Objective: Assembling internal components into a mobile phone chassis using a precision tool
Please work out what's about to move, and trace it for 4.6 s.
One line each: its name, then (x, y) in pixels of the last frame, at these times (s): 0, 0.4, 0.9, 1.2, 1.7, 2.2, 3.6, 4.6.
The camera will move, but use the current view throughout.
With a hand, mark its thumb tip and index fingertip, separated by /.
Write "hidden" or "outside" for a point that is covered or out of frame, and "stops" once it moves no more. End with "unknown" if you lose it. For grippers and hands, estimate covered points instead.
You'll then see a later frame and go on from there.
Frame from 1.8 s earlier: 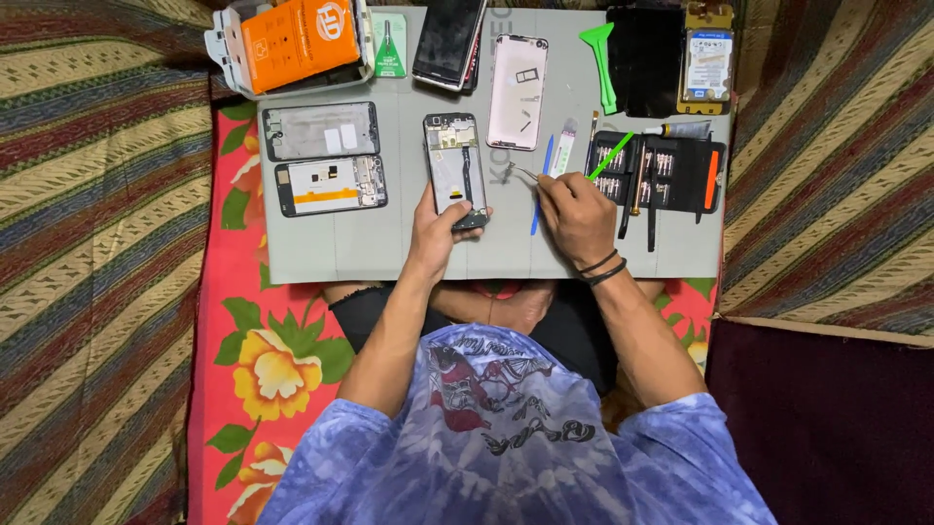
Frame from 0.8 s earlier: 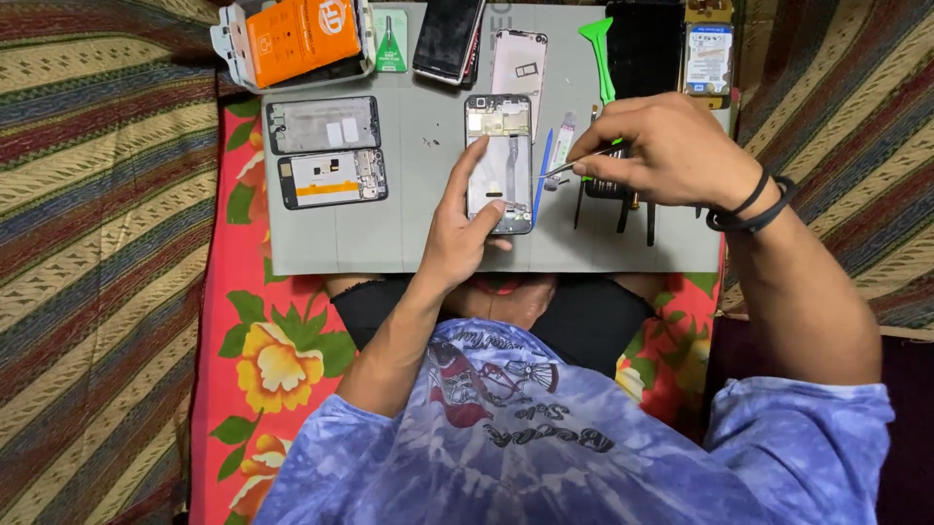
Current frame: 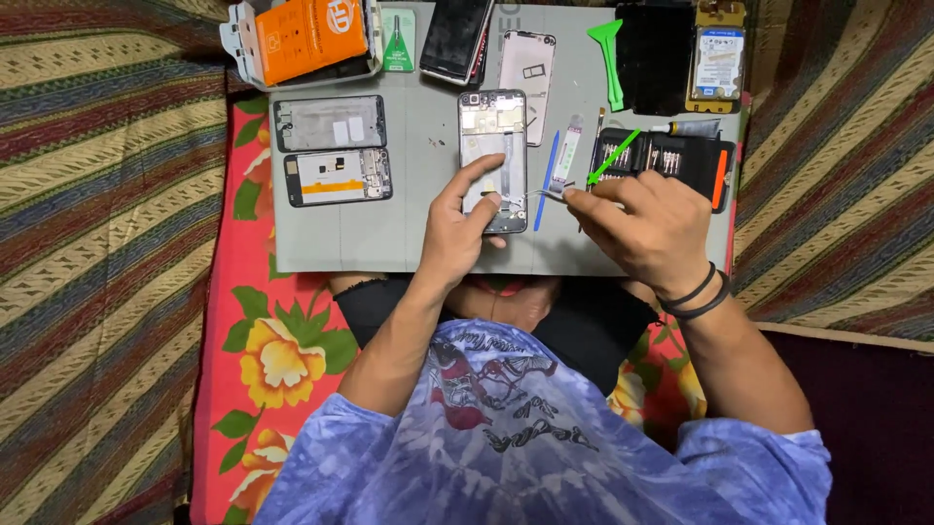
right hand: (584, 195)/(573, 191) (584, 193)/(569, 191) (577, 196)/(571, 194) (583, 209)/(577, 201) (582, 218)/(575, 211) (581, 216)/(575, 212) stops

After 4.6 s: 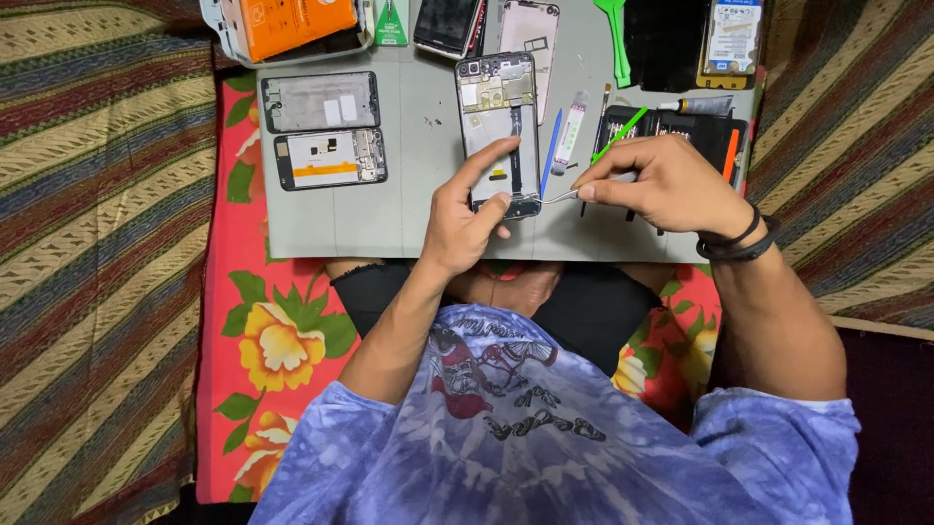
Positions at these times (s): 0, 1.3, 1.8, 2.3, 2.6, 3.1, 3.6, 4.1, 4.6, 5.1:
metal tweezers: (578, 191) (578, 166) (556, 208) (555, 206) (551, 206) (579, 177) (575, 195) stops
right hand: (589, 196)/(584, 191) (582, 180)/(581, 159) (540, 214)/(534, 187) (545, 214)/(536, 195) (545, 213)/(535, 197) (575, 188)/(571, 168) (581, 197)/(572, 182) stops

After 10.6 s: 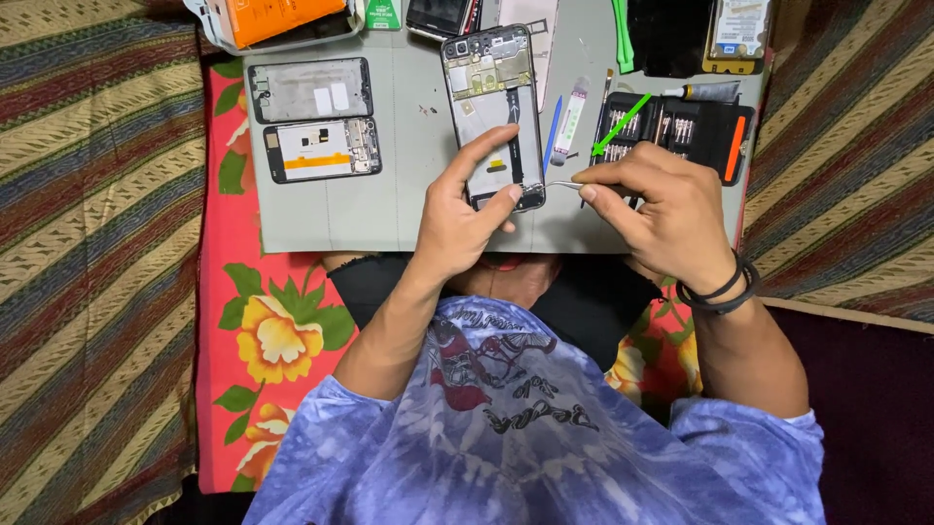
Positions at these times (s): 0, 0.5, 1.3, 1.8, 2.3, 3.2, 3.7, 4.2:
metal tweezers: (579, 185) (596, 178) (568, 176) stops
left hand: (515, 190)/(512, 129) (511, 188)/(505, 128) (526, 194)/(521, 139) (515, 190)/(508, 134) (513, 192)/(517, 137) (515, 191)/(508, 131) (518, 194)/(510, 130) (514, 188)/(489, 112)
right hand: (591, 188)/(579, 182) (602, 185)/(597, 169) (546, 188)/(551, 191) (543, 190)/(544, 192) (544, 192)/(547, 202) (550, 186)/(545, 198) (543, 189)/(547, 200) (551, 191)/(545, 196)

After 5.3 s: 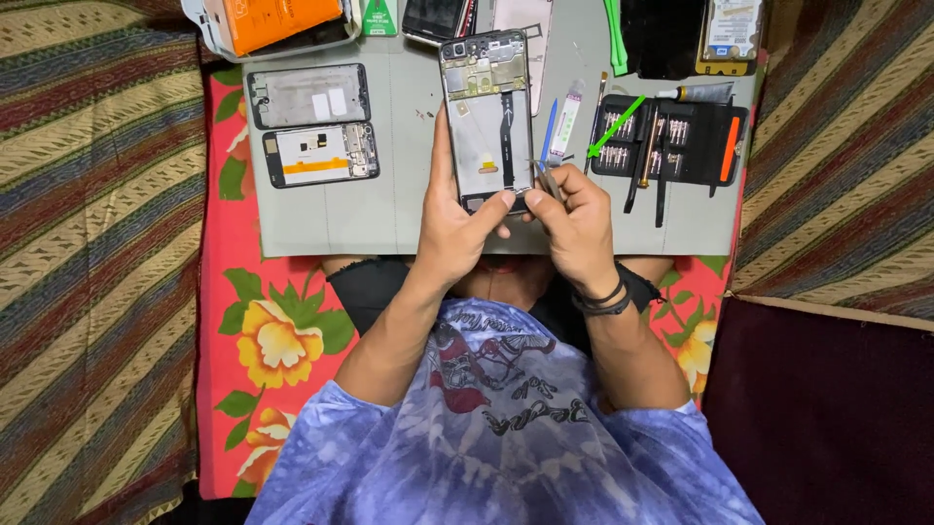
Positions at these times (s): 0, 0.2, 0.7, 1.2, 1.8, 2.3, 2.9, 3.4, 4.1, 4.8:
opened phone chassis: (487, 122) (480, 120) (432, 121) (434, 126) (438, 124) (437, 124) (438, 126) (439, 126) (464, 95) (464, 99)
metal tweezers: (550, 181) (556, 172) (582, 139) (523, 122) (520, 116) (516, 116) (516, 117) (519, 116) (546, 183) (544, 183)
left hand: (509, 195)/(436, 104) (504, 191)/(430, 104) (455, 175)/(394, 117) (456, 171)/(400, 116) (458, 174)/(401, 117) (459, 174)/(403, 117) (458, 174)/(403, 117) (459, 173)/(403, 117) (486, 163)/(421, 81) (487, 167)/(422, 85)
right hand: (529, 191)/(532, 200) (552, 183)/(539, 187) (579, 146)/(577, 134) (529, 130)/(528, 120) (527, 126)/(525, 115) (525, 126)/(522, 117) (526, 125)/(523, 117) (532, 125)/(528, 116) (552, 188)/(549, 178) (549, 187)/(546, 177)

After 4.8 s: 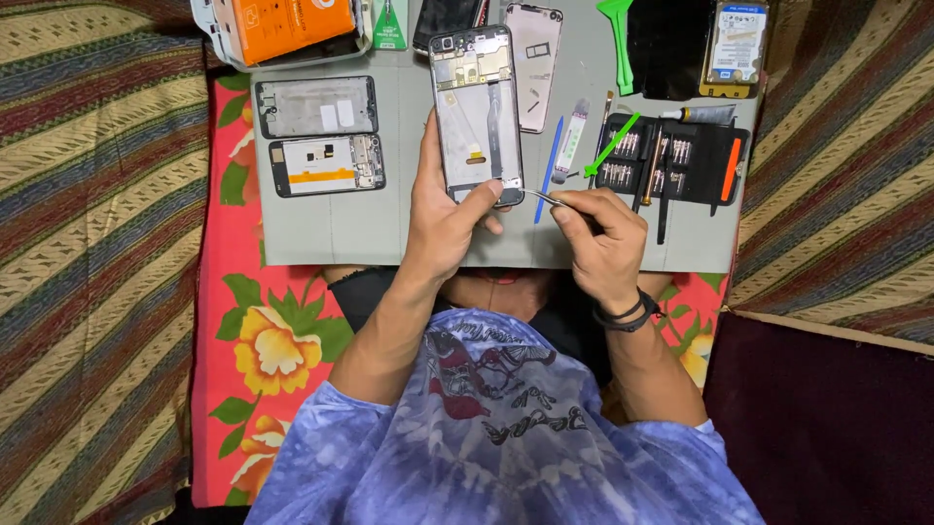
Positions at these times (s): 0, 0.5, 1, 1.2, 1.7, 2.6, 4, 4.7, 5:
opened phone chassis: (477, 117) (477, 116) (473, 117) (473, 117) (474, 117) (473, 116) (471, 114) (472, 115) (454, 118)
metal tweezers: (553, 200) (560, 202) (546, 203) (547, 202) (549, 200) (549, 200) (548, 199) (545, 197) (578, 184)
left hand: (498, 184)/(436, 101) (498, 183)/(434, 103) (496, 180)/(431, 103) (495, 181)/(431, 104) (496, 181)/(433, 103) (496, 179)/(431, 102) (494, 178)/(429, 101) (494, 178)/(428, 101) (477, 176)/(411, 108)
right hand: (558, 205)/(555, 195) (560, 204)/(558, 193) (553, 205)/(552, 193) (555, 205)/(554, 192) (555, 202)/(554, 189) (556, 202)/(555, 190) (553, 203)/(552, 191) (554, 203)/(555, 189) (578, 186)/(579, 176)

